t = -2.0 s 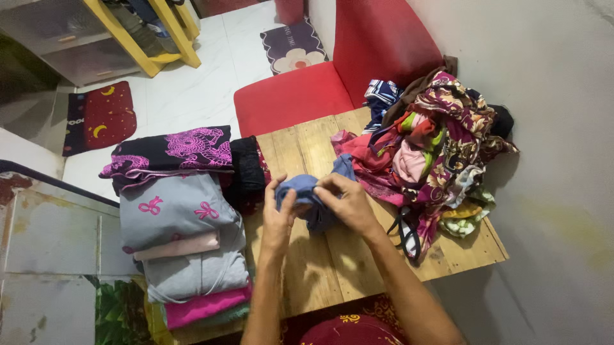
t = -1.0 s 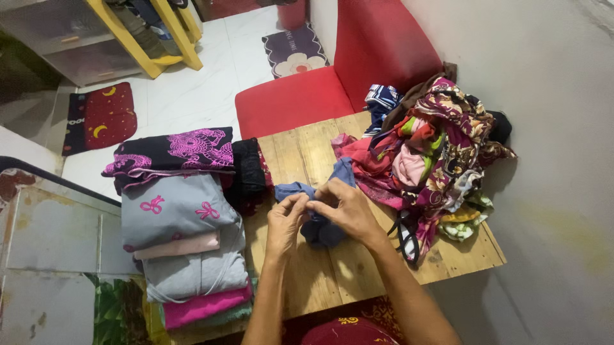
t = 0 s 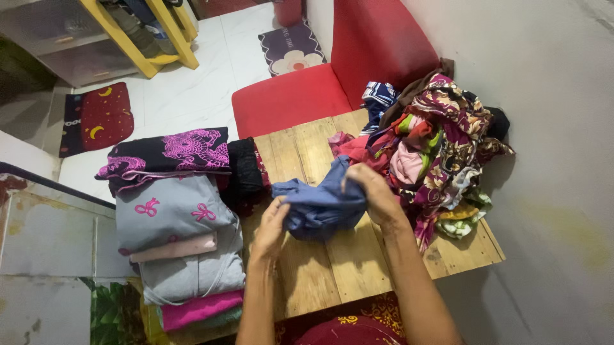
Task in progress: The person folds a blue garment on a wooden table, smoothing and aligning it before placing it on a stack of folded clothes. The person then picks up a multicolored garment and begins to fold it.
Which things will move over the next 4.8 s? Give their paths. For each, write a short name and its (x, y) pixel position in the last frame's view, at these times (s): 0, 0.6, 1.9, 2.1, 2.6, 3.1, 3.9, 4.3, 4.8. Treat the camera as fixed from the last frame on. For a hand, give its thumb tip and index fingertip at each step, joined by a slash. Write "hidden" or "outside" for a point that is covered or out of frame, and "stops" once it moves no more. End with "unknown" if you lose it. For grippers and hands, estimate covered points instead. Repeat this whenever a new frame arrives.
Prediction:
blue garment: (320, 204) (324, 207) (320, 212) (332, 212) (324, 213) (321, 221) (311, 221) stops
left hand: (290, 199)/(298, 194) (293, 206)/(299, 196) (277, 198)/(291, 194) (310, 225)/(313, 213) (281, 199)/(295, 197) (296, 197)/(303, 199) (282, 196)/(299, 191) (287, 198)/(300, 190) (296, 203)/(308, 200)
right hand: (350, 171)/(346, 179) (352, 179)/(344, 172) (349, 190)/(342, 181) (362, 172)/(353, 171) (350, 191)/(341, 182) (331, 217)/(324, 201) (336, 187)/(341, 174) (348, 176)/(347, 178) (352, 168)/(355, 163)

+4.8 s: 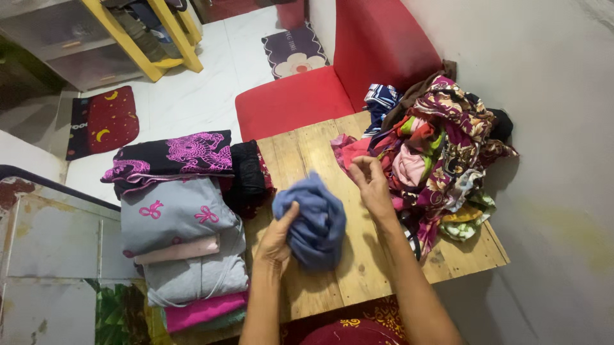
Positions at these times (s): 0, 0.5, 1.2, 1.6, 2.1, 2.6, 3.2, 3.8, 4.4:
blue garment: (313, 220) (308, 218) (312, 215) (323, 216) (311, 219) (317, 220) (317, 219) (331, 218) (314, 214)
left hand: (296, 203)/(308, 200) (268, 198)/(293, 195) (306, 208)/(299, 190) (334, 241)/(327, 213) (279, 195)/(306, 192) (290, 199)/(304, 192) (289, 198)/(300, 193) (316, 213)/(319, 198) (299, 205)/(296, 185)
right hand: (352, 168)/(356, 163) (339, 194)/(341, 182) (338, 188)/(334, 193) (353, 173)/(346, 178) (333, 226)/(328, 214) (333, 205)/(332, 208) (339, 207)/(336, 201) (349, 179)/(336, 175) (327, 209)/(329, 208)

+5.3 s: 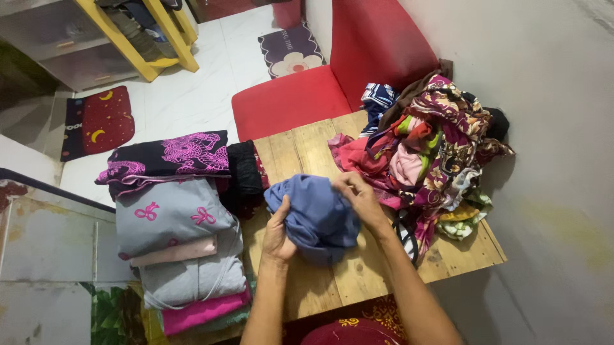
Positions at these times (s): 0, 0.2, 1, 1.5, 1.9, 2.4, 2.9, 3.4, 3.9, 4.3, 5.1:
blue garment: (316, 216) (314, 218) (314, 199) (316, 199) (315, 200) (306, 189) (315, 195) (338, 191) (313, 203) stops
left hand: (286, 198)/(303, 191) (290, 199)/(298, 189) (241, 207)/(278, 189) (285, 196)/(297, 194) (279, 195)/(290, 191) (277, 195)/(312, 185) (282, 196)/(292, 194) (296, 224)/(291, 211) (288, 230)/(277, 219) (282, 219)/(278, 221) (314, 209)/(312, 197)
right hand: (336, 184)/(334, 185) (327, 200)/(326, 198) (352, 171)/(365, 149) (349, 171)/(357, 163) (342, 176)/(343, 177) (305, 205)/(309, 192) (339, 179)/(341, 174) (415, 152)/(416, 151) (344, 177)/(338, 168) (374, 158)/(375, 160) (347, 173)/(344, 167)

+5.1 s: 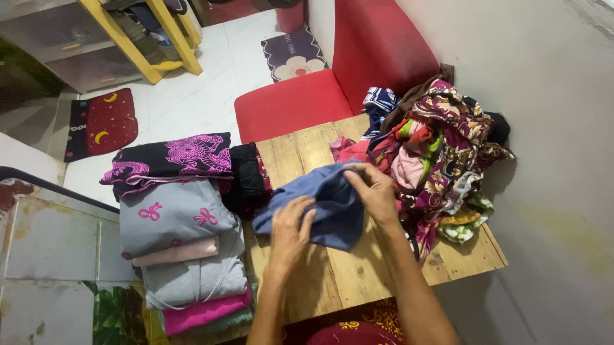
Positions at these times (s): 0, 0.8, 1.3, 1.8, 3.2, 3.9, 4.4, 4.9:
blue garment: (319, 205) (318, 204) (327, 202) (341, 197) (322, 198) (331, 192) (332, 199) (328, 202)
left hand: (315, 210)/(313, 198) (310, 192)/(312, 195) (291, 198)/(288, 188) (300, 214)/(296, 210) (325, 211)/(321, 195) (233, 205)/(227, 203) (267, 206)/(259, 201) (270, 197)/(269, 196)
right hand: (348, 175)/(346, 168) (335, 192)/(333, 185) (372, 169)/(370, 172) (420, 148)/(418, 149) (327, 205)/(330, 204) (416, 158)/(424, 144) (393, 163)/(395, 158) (379, 158)/(379, 148)

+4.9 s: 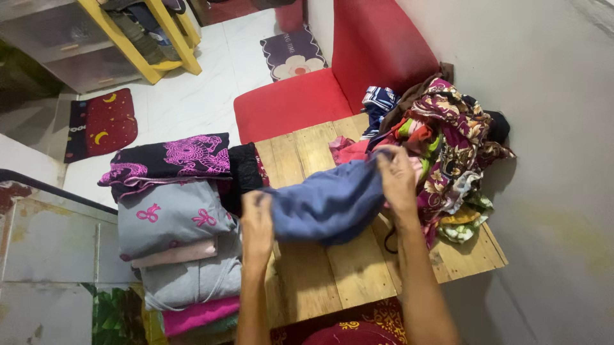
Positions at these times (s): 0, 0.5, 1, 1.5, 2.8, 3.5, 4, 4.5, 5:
blue garment: (326, 203) (310, 235) (310, 222) (296, 217) (331, 192) (320, 184) (312, 194) (306, 185) (311, 189)
left hand: (267, 198)/(267, 197) (319, 219)/(319, 208) (322, 225)/(323, 204) (332, 192)/(326, 170) (278, 191)/(290, 188) (260, 180)/(266, 170) (248, 179)/(256, 174) (246, 181)/(251, 175) (254, 186)/(259, 182)
right hand: (377, 158)/(377, 148) (347, 169)/(348, 149) (348, 147)/(348, 132) (331, 191)/(327, 197) (387, 146)/(384, 135) (369, 155)/(376, 131) (378, 153)/(374, 146) (378, 154)/(371, 145) (370, 160)/(365, 151)

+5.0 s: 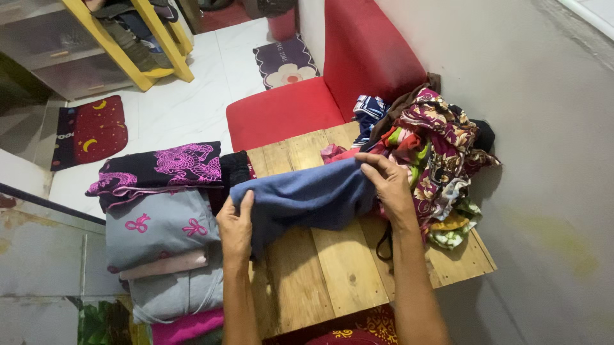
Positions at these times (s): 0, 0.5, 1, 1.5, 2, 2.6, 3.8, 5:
blue garment: (305, 197) (315, 190) (310, 193) (310, 191) (309, 192) (304, 196) (311, 219) (310, 222)
left hand: (248, 195)/(253, 191) (244, 190)/(251, 187) (228, 191)/(230, 186) (228, 196)/(223, 176) (235, 200)/(222, 173) (230, 207)/(215, 185) (302, 191)/(296, 191) (289, 201)/(292, 193)
right hand: (363, 167)/(358, 158) (399, 154)/(399, 143) (396, 156)/(396, 145) (397, 154)/(392, 142) (387, 162)/(390, 140) (381, 167)/(381, 140) (316, 190)/(320, 182) (328, 210)/(328, 182)

